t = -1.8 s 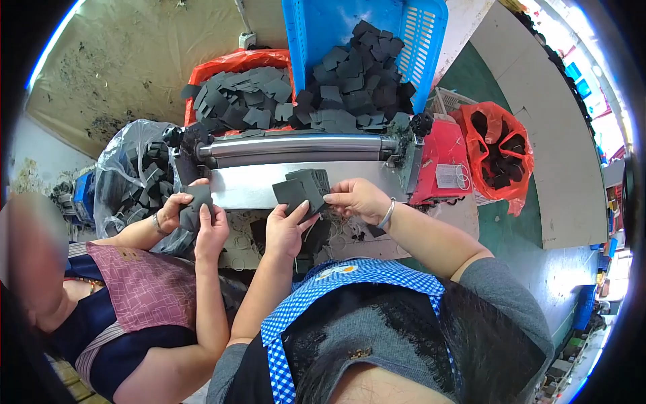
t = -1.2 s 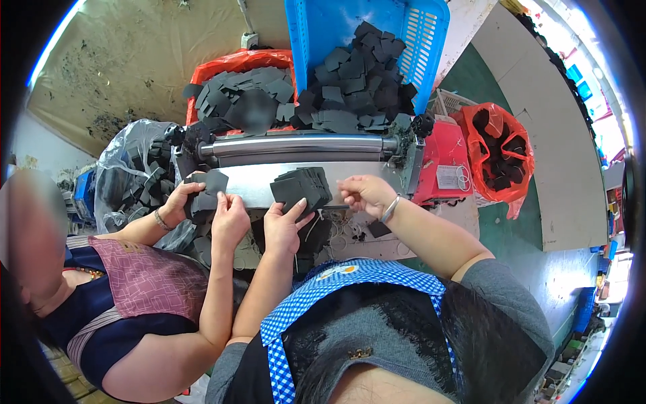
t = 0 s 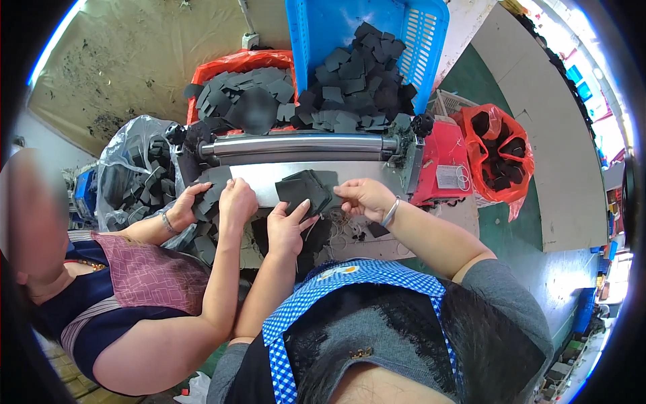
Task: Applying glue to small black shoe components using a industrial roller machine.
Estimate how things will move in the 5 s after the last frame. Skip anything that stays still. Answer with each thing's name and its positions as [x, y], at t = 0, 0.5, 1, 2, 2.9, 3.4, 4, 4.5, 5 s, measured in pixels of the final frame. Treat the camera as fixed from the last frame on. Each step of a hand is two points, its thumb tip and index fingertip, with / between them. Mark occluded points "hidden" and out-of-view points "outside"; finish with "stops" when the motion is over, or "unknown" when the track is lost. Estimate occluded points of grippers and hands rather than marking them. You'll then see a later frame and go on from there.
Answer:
thick stack of black shoe pieces: [318, 235] [318, 235] [318, 235] [318, 235] [318, 235] [318, 235] [318, 235] [318, 229] [340, 235]
white rubber band: hidden hidden hidden hidden hidden hidden [310, 227] [319, 225] [337, 232]
black shoe piece: hidden [323, 185] [344, 158] hidden hidden hidden hidden hidden hidden
left hand: [308, 202]/[305, 196] [308, 201]/[307, 197] [303, 201]/[300, 195] [305, 198]/[301, 193] [308, 200]/[307, 197] [322, 235]/[327, 235] [290, 271]/[263, 271] [297, 265]/[288, 267] [318, 254]/[302, 247]
right hand: [339, 188]/[340, 193] [334, 191]/[337, 197] [346, 171]/[345, 179] [349, 170]/[347, 176] [332, 201]/[335, 210] [343, 198]/[344, 211] [359, 220]/[359, 227] [317, 244]/[337, 212] [347, 253]/[352, 208]

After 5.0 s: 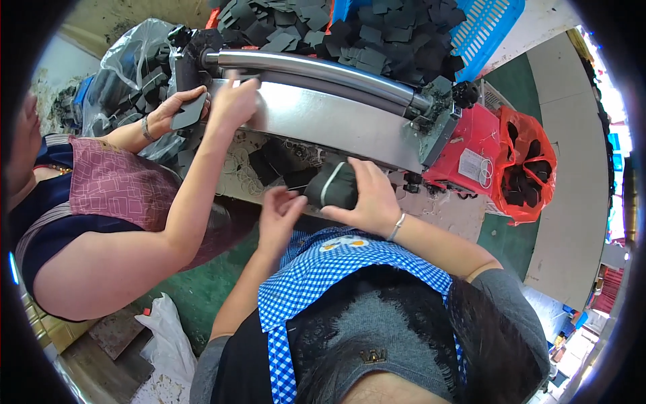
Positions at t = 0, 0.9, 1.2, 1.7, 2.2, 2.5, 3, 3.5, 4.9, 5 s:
thick stack of black shoe pieces: [332, 186] [371, 191] [385, 189] [362, 166] [364, 160] [392, 179] [410, 178] [479, 210] [346, 143] [331, 150]
short stack of black shoe pieces: hidden hidden hidden hidden [330, 162] [330, 200] [368, 184] [484, 172] [484, 142] [484, 142]
white rubber band: [330, 181] [362, 189] [374, 185] [350, 167] [343, 159] [340, 169] [380, 150] hidden hidden hidden
left hand: [303, 201]/[287, 187] [377, 211]/[353, 171] [383, 209]/[365, 164] [353, 192]/[343, 147] [341, 197]/[341, 144] [307, 223]/[352, 206] [354, 185]/[388, 176] [483, 167]/[484, 170] [362, 152]/[366, 132] [345, 167]/[354, 146]
right hand: [334, 209]/[355, 158] [380, 226]/[397, 165] [393, 224]/[421, 166] [385, 187]/[400, 146] [385, 178]/[385, 133] [416, 177]/[382, 155] [436, 174]/[406, 155] [487, 219]/[480, 200] [383, 168]/[386, 138] [364, 173]/[359, 155]

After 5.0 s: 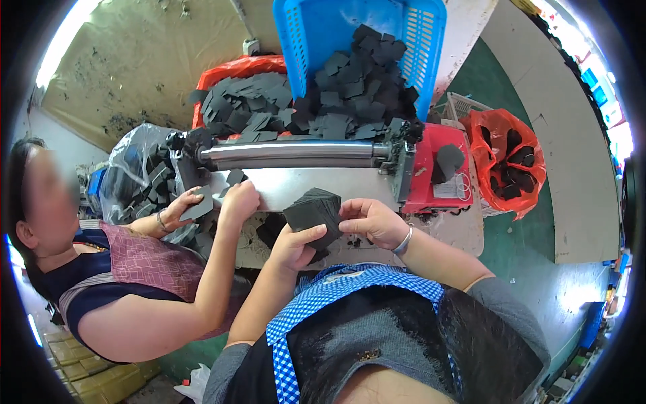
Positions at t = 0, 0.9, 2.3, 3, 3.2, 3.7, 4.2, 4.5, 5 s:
thick stack of black shoe pieces: [314, 215] [289, 194] [289, 194] [287, 196] [290, 195] [282, 197] [285, 207] [280, 200] [294, 183]
left hand: [324, 227]/[330, 208] [297, 204]/[294, 194] [293, 205]/[293, 194] [290, 205]/[290, 192] [293, 205]/[294, 193] [285, 208]/[284, 195] [289, 220]/[289, 206] [284, 215]/[283, 201] [292, 196]/[294, 185]
right hand: [343, 227]/[337, 213] [339, 191]/[341, 199] [325, 190]/[327, 193] [325, 155]/[336, 148] [320, 148]/[335, 141] [335, 130]/[346, 123] [303, 131]/[322, 105] [337, 102]/[338, 99] [370, 8]/[368, 19]

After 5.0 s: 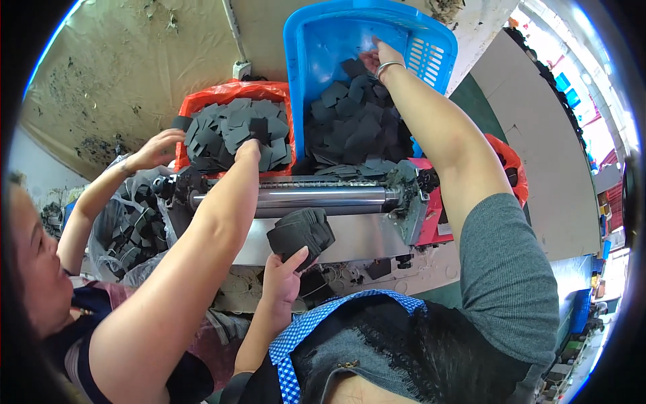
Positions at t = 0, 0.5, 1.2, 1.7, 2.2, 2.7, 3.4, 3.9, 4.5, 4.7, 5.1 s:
thick stack of black shoe pieces: [301, 236] [302, 241] hidden hidden [338, 100] [330, 232] [298, 254] [291, 249] [300, 248] [303, 249] [296, 248]
left hand: [302, 251]/[300, 237] [310, 255]/[308, 240] [378, 129]/[370, 110] [397, 130]/[398, 113] [357, 106]/[349, 102] [325, 245]/[330, 228] [303, 267]/[297, 254] [299, 262]/[297, 250] [307, 262]/[304, 250] [309, 262]/[306, 249] [299, 261]/[297, 247]
right hand: [369, 32]/[365, 44] [359, 53]/[366, 58] [375, 43]/[360, 68] [412, 45]/[387, 66] [430, 73]/[417, 81] [361, 238]/[363, 242] [337, 242]/[338, 254] [347, 224]/[345, 235] [347, 220]/[348, 226] [336, 245]/[335, 247] [348, 229]/[345, 234]

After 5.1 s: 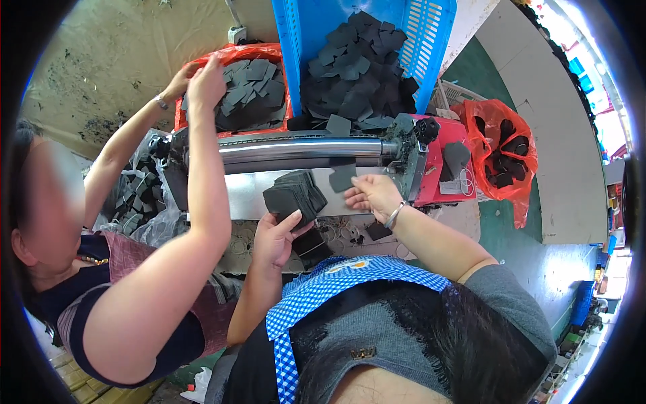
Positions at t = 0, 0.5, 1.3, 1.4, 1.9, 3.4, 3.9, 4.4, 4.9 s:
thick stack of black shoe pieces: [295, 199] [299, 198] [305, 199] [303, 198] [308, 199] [296, 197] [299, 198] [294, 197] [299, 199]
right hand: [349, 184]/[347, 190] [336, 190]/[335, 197] [329, 202]/[332, 205] [330, 202]/[335, 206] [329, 198]/[331, 201] [339, 192]/[342, 198] [341, 191]/[339, 197] [348, 183]/[347, 191] [341, 191]/[344, 197]

